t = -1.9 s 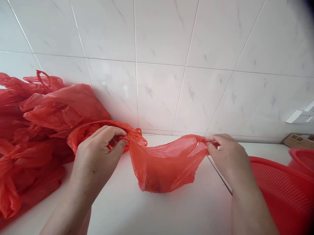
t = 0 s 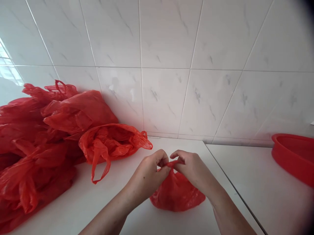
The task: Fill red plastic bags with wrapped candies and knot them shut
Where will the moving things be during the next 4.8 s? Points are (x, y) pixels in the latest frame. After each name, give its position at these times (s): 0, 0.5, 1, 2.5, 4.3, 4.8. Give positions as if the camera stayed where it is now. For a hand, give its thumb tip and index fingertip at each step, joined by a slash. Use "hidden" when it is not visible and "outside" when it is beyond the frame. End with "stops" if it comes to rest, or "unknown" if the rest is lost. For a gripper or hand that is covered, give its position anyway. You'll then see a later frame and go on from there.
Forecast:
red plastic bag: (177, 189) (178, 191) (178, 193) outside outside outside
red plastic bag: hidden hidden hidden hidden (138, 158) (82, 172)
red plastic bag stuffed with spare bags: (112, 143) (112, 143) (112, 143) (112, 143) (146, 169) (136, 152)
left hand: (164, 167)/(165, 170) (160, 167)/(166, 172) (156, 179)/(160, 188) (32, 209)/(65, 188) (132, 150)/(131, 150) (105, 150)/(105, 154)
right hand: (175, 166)/(171, 163) (178, 166)/(169, 162) (181, 159)/(177, 150) (190, 161)/(189, 159) (166, 167)/(166, 169) (157, 156)/(157, 154)

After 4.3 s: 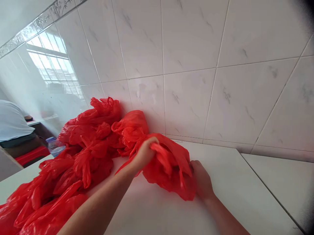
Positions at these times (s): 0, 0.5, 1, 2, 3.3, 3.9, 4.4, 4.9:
red plastic bag: (162, 157) (122, 161) (211, 201) (219, 182) (221, 195) (229, 207) (215, 200) (221, 220)
red plastic bag stuffed with spare bags: (169, 168) (160, 152) (159, 147) stops
left hand: (156, 149)/(156, 149) (137, 146)/(137, 150) (203, 198)/(207, 197) (194, 179)/(188, 180) (189, 172)/(189, 173) (205, 193)/(210, 182) (182, 168)/(184, 172) (194, 205)/(201, 207)
right hand: (190, 171)/(190, 173) (180, 158)/(180, 156) (227, 200)/(223, 198) (234, 206)/(234, 211) unknown

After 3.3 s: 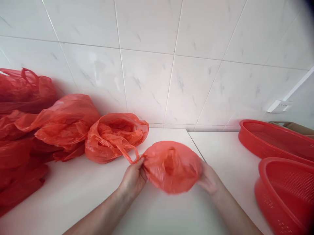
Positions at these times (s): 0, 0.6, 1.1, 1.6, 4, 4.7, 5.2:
red plastic bag: (172, 167) (176, 175) (168, 173) (171, 186) (170, 184) (168, 183) (166, 183)
handful of red wrapped candies: hidden hidden hidden hidden (254, 167) (162, 179) (162, 179)
left hand: (147, 156)/(147, 157) (160, 170)/(164, 159) (141, 154)/(143, 157) (150, 183)/(156, 183) (146, 176)/(139, 159) stops

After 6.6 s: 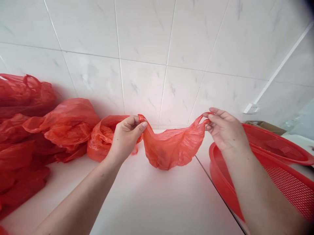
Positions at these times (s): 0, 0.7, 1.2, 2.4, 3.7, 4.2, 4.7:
red plastic bag: (171, 148) (181, 160) (186, 165) (172, 168) (160, 168) outside hidden
left hand: (146, 122)/(146, 124) (165, 118)/(162, 121) (177, 142)/(181, 135) (167, 141)/(165, 144) (149, 180)/(160, 171) outside (16, 148)/(16, 126)
right hand: (210, 115)/(213, 109) (204, 117)/(193, 115) (174, 132)/(176, 136) (172, 139)/(171, 141) unknown

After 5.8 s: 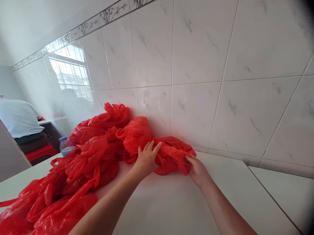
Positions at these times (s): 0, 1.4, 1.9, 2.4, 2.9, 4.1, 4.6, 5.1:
red plastic bag stuffed with spare bags: (172, 155) (168, 161) (173, 161) (165, 161) (163, 152) (169, 148) (173, 152) (173, 152)
red plastic bag: hidden hidden hidden hidden (207, 169) (207, 158) (196, 194) (204, 194)
crumpled pale red plastic bag: hidden hidden hidden hidden hidden (233, 167) (238, 199) (253, 196)
left hand: (157, 165)/(161, 144) (151, 169)/(158, 167) (175, 173)/(179, 152) (160, 159)/(163, 151) (159, 147)/(161, 139) (182, 166)/(187, 155) (180, 181)/(184, 184) (198, 202)/(196, 205)

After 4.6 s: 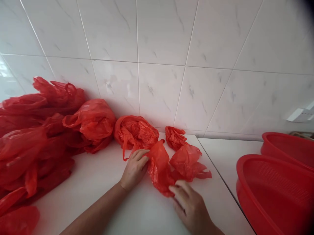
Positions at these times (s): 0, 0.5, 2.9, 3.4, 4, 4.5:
red plastic bag: (160, 168) (166, 166) (172, 191) (165, 186) stops
crumpled pale red plastic bag: (188, 163) (198, 158) (156, 138) stops
left hand: (147, 161)/(150, 163) (161, 174)/(159, 177) (158, 200)/(170, 194) (142, 196)/(162, 190) (151, 173)/(159, 171) (148, 175)/(159, 159)
right hand: (175, 196)/(170, 187) (199, 166)/(200, 164) unknown

